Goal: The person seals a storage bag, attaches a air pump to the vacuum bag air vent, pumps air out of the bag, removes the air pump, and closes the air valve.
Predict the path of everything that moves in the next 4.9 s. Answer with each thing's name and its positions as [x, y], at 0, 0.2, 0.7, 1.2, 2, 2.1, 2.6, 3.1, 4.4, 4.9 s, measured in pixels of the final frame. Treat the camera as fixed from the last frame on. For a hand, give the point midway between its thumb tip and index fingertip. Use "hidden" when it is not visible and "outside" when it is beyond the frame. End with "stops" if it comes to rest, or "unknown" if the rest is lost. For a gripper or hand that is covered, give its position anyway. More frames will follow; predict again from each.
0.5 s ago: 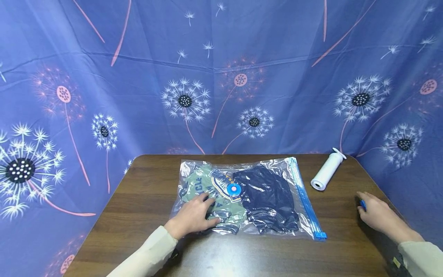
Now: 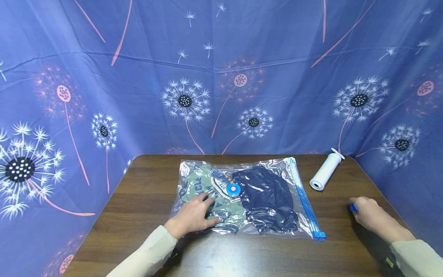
blue valve cap: [354, 208] [338, 207] [273, 196] [242, 187] [231, 191] stops
right hand: [362, 211] [342, 209] [274, 198] [246, 190] [234, 192] [234, 192] [234, 192] [234, 191] [234, 191] [236, 196]

